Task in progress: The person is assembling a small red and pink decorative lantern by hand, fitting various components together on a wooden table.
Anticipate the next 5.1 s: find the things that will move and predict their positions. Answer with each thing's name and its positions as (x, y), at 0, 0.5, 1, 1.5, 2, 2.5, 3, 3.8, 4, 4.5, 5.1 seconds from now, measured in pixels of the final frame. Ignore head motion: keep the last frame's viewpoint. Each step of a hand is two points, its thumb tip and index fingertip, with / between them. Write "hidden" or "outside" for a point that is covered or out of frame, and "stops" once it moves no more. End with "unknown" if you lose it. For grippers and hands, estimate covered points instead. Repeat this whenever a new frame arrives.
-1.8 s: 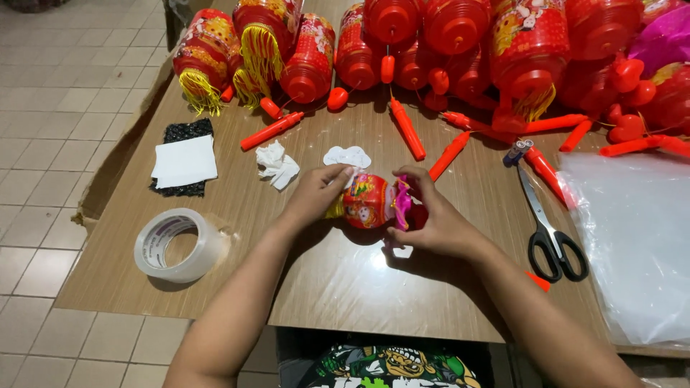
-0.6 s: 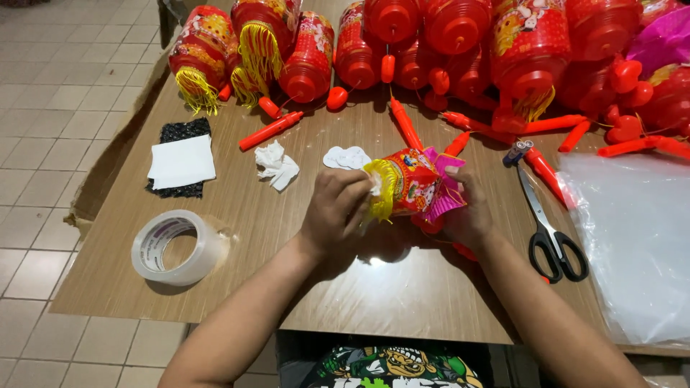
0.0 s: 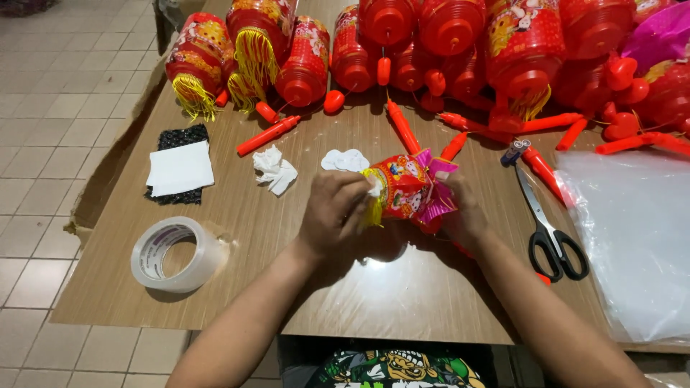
small red lantern with pink canopy: (410, 190) (405, 190) (405, 171) (387, 183) (387, 184) (392, 181) (393, 177) (395, 172) (392, 176) (383, 179) (386, 187)
crumpled white wiping tissue: (374, 188) (361, 179) (359, 178) (384, 197) (388, 199) (383, 199) (380, 198) (378, 193) (356, 170) (345, 164) (371, 183)
left hand: (368, 200)/(370, 187) (357, 184)/(360, 178) (356, 193)/(356, 179) (385, 215)/(386, 200) (394, 226)/(398, 204) (394, 226)/(394, 206) (395, 220)/(397, 202) (385, 215)/(389, 200) (354, 190)/(358, 175) (340, 173)/(347, 160) (372, 197)/(373, 184)
right hand: (447, 177)/(420, 176) (434, 178)/(417, 179) (434, 165)/(410, 167) (398, 195)/(405, 171) (416, 180)/(408, 173) (430, 166)/(403, 184) (432, 173)/(407, 201) (433, 171)/(407, 196) (429, 167)/(399, 187) (405, 187)/(396, 175) (403, 184)/(395, 185)

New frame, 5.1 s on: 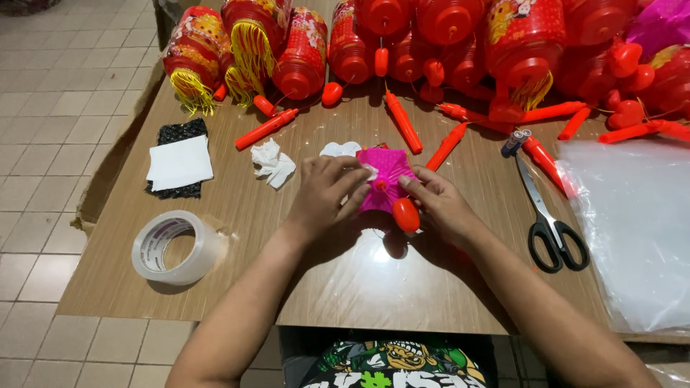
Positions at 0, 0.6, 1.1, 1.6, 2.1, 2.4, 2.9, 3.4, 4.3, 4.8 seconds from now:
small red lantern with pink canopy: (383, 178) (384, 183) (389, 192) (383, 188) (380, 179) (384, 182) (387, 188) (375, 183) (391, 194) (385, 192)
crumpled white wiping tissue: (368, 174) (348, 163) (381, 184) (352, 178) (341, 166) (364, 167) (375, 178) (341, 169) (384, 188) (360, 181)
left hand: (368, 188)/(369, 175) (345, 167)/(352, 158) (371, 214)/(380, 187) (365, 178)/(365, 170) (354, 165)/(357, 162) (359, 184)/(356, 169) (375, 199)/(375, 179) (350, 167)/(353, 164) (376, 207)/(380, 192) (368, 183)/(364, 174)
right hand: (399, 175)/(392, 176) (406, 176)/(401, 179) (397, 192)/(393, 191) (397, 188)/(399, 174) (403, 184)/(397, 181) (404, 178)/(400, 175) (400, 186)/(393, 181) (406, 196)/(396, 178) (402, 188)/(387, 177) (397, 187)/(389, 168)

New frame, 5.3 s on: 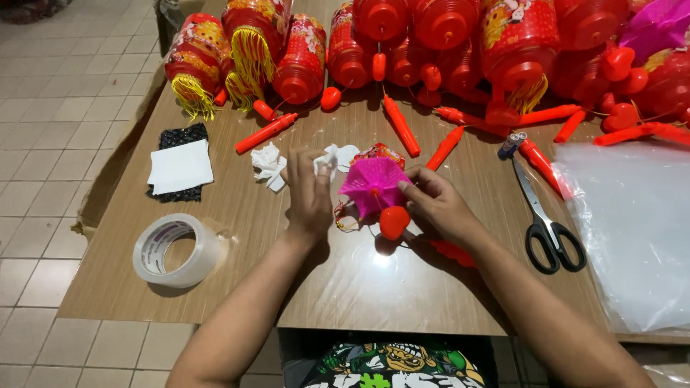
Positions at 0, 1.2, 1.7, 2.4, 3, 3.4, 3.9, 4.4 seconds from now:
small red lantern with pink canopy: (375, 182) (377, 185) (384, 182) (381, 195) (381, 179) (380, 195) (378, 197) (375, 181)
crumpled white wiping tissue: (327, 161) (344, 173) (381, 184) (354, 183) (330, 156) (360, 177) (357, 179) (340, 171)
left hand: (322, 168)/(329, 161) (353, 173)/(350, 167) (377, 198)/(380, 183) (369, 185)/(368, 174) (324, 158)/(335, 153) (356, 186)/(359, 167) (365, 183)/(365, 169) (349, 170)/(349, 168)
right hand: (401, 187)/(395, 183) (393, 194)/(400, 176) (392, 194)/(386, 182) (392, 195)/(382, 187) (395, 184)/(393, 181) (389, 201)/(380, 191) (390, 201)/(382, 195) (390, 196)/(386, 192)

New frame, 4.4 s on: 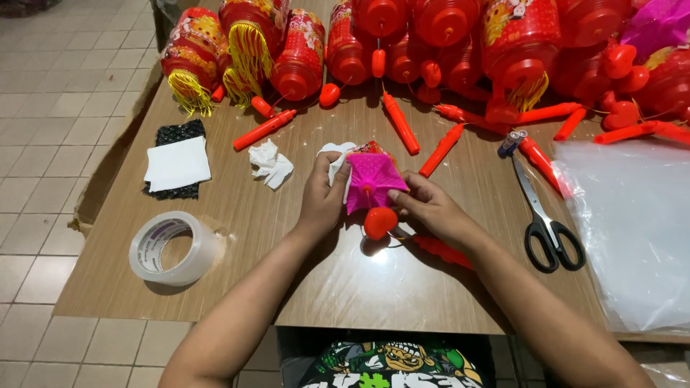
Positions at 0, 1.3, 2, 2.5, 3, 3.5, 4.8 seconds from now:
crumpled white wiping tissue: (339, 168) (343, 172) (362, 168) (350, 180) (335, 158) (364, 172) (360, 177)
left hand: (347, 167)/(347, 165) (348, 177)/(354, 167) (357, 182)/(362, 167) (363, 177)/(364, 171) (321, 157)/(336, 151) (358, 186)/(362, 171) (361, 183)/(358, 172)
right hand: (388, 194)/(385, 189) (396, 185)/(405, 165) (391, 192)/(384, 181) (391, 193)/(384, 180) (395, 181)/(390, 177) (386, 193)/(380, 187) (393, 189)/(387, 185)

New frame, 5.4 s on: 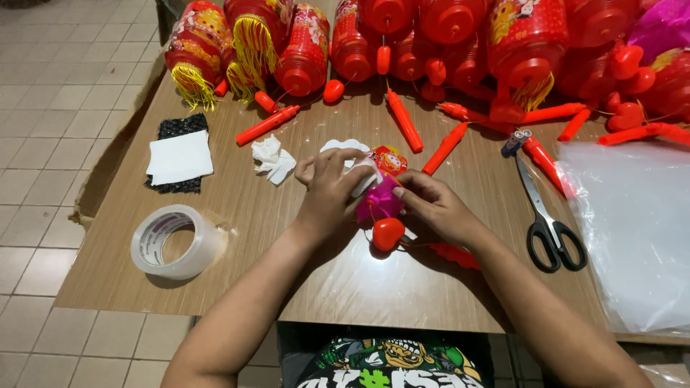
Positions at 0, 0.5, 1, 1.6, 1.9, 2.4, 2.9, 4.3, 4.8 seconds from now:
crumpled white wiping tissue: (364, 177) (349, 167) (375, 185) (353, 174) (346, 169) (368, 182) (373, 190) (378, 189) (366, 185)
left hand: (370, 189)/(372, 173) (356, 165)/(353, 159) (362, 205)/(378, 178) (358, 175)/(355, 168) (353, 166)/(350, 164) (379, 187)/(371, 177) (381, 195)/(376, 185) (376, 200)/(376, 183) (372, 191)/(369, 175)
right hand: (396, 190)/(385, 188) (398, 193)/(392, 179) (395, 196)/(381, 181) (388, 204)/(386, 191) (394, 194)/(389, 190) (392, 193)/(378, 190) (397, 190)/(383, 189) stops

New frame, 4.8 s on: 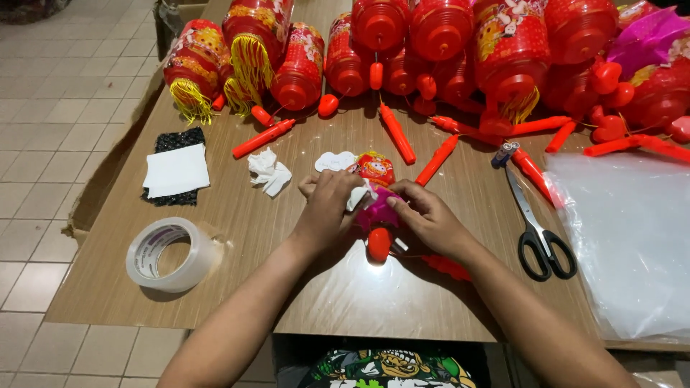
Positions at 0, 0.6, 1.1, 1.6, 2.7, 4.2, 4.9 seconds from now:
small red lantern with pink canopy: (376, 193) (375, 184) (373, 185) (372, 191) (371, 188) (373, 194) (411, 176)
crumpled white wiping tissue: (360, 195) (347, 187) (367, 196) (361, 189) (367, 197) (370, 197) (333, 175)
left hand: (366, 201)/(363, 186) (354, 185)/(348, 177) (361, 206)/(367, 190) (367, 200)/(360, 183) (359, 200)/(371, 182) (368, 193)/(373, 180) (341, 172)/(337, 162)
right hand: (390, 201)/(378, 197) (389, 204)/(380, 199) (386, 204)/(375, 202) (386, 205)/(374, 203) (383, 207)/(371, 200) (389, 208)/(375, 197) (447, 152)/(427, 169)

